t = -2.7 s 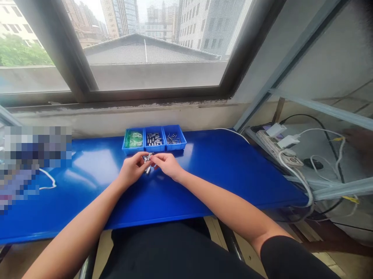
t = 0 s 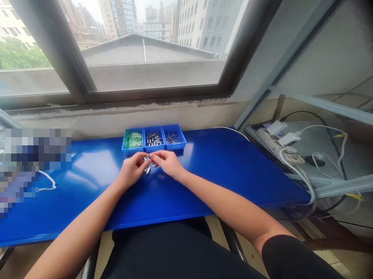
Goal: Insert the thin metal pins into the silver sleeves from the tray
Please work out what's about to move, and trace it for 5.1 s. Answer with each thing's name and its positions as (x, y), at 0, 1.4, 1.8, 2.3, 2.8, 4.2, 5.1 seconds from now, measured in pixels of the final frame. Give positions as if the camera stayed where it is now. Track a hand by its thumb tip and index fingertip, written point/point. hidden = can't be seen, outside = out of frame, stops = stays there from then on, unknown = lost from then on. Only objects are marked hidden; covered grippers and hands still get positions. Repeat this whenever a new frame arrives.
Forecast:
right hand: (150, 156)/(150, 157) (151, 155)/(151, 156) (150, 156)/(150, 156) (153, 153)/(152, 153) (152, 163)/(148, 161) (154, 165)/(150, 164) (158, 164)/(153, 162)

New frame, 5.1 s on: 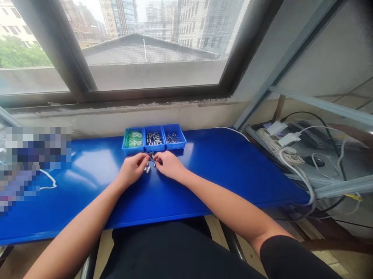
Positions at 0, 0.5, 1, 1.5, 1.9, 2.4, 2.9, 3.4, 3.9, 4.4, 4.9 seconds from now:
right hand: (158, 164)/(153, 161) (160, 162)/(155, 162) (160, 162)/(154, 161) (155, 155)/(152, 154) (152, 157)/(152, 154) stops

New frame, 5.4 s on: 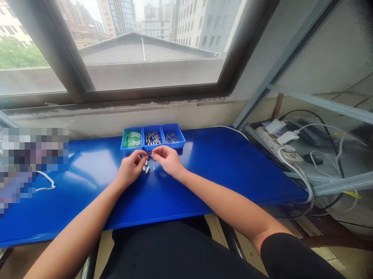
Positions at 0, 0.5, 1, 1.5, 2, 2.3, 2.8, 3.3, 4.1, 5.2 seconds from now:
left hand: (147, 159)/(146, 156) (146, 157)/(143, 164) (150, 162)/(149, 157) (146, 158)/(146, 158) (148, 161)/(149, 160) (146, 159)/(147, 160) (147, 160)/(147, 162) (146, 158)/(145, 161) stops
right hand: (151, 155)/(153, 153) (149, 158)/(151, 155) (150, 157)/(151, 154) (149, 157)/(150, 158) (151, 153)/(152, 165) (148, 158)/(148, 159) (151, 151)/(154, 167) (149, 157)/(150, 160) (148, 158)/(149, 158) (150, 152)/(152, 164)

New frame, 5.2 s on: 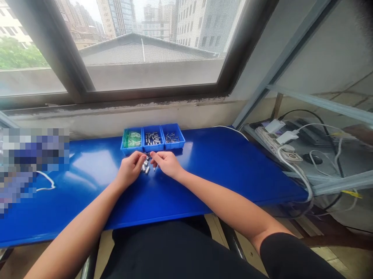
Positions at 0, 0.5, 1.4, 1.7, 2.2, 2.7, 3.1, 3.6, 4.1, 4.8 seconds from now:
thin metal pin: (149, 157) (148, 158) (149, 157) (150, 155) (150, 156) (150, 157) (150, 156) (150, 156) (150, 156) (169, 141)
right hand: (150, 152)/(152, 164) (148, 160)/(148, 161) (148, 157)/(150, 158) (150, 155)/(152, 156) (149, 156)/(151, 157) (149, 156)/(150, 157) (149, 157)/(150, 157) (149, 156)/(151, 157) (149, 156)/(151, 156) (171, 140)/(172, 141)

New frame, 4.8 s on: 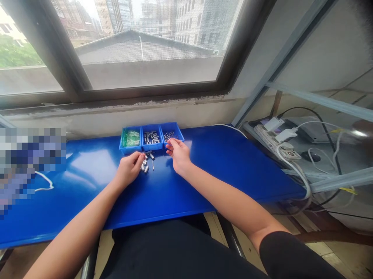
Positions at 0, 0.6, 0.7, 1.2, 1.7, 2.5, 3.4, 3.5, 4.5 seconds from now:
thin metal pin: (153, 166) (153, 166) (153, 166) (153, 166) (152, 166) (149, 162) (148, 154) stops
right hand: (170, 139)/(171, 140) (155, 152)/(153, 151) (152, 158)/(149, 158) (155, 165)/(147, 167) (157, 167)/(148, 171) (151, 165)/(146, 167) (150, 153)/(152, 152) stops

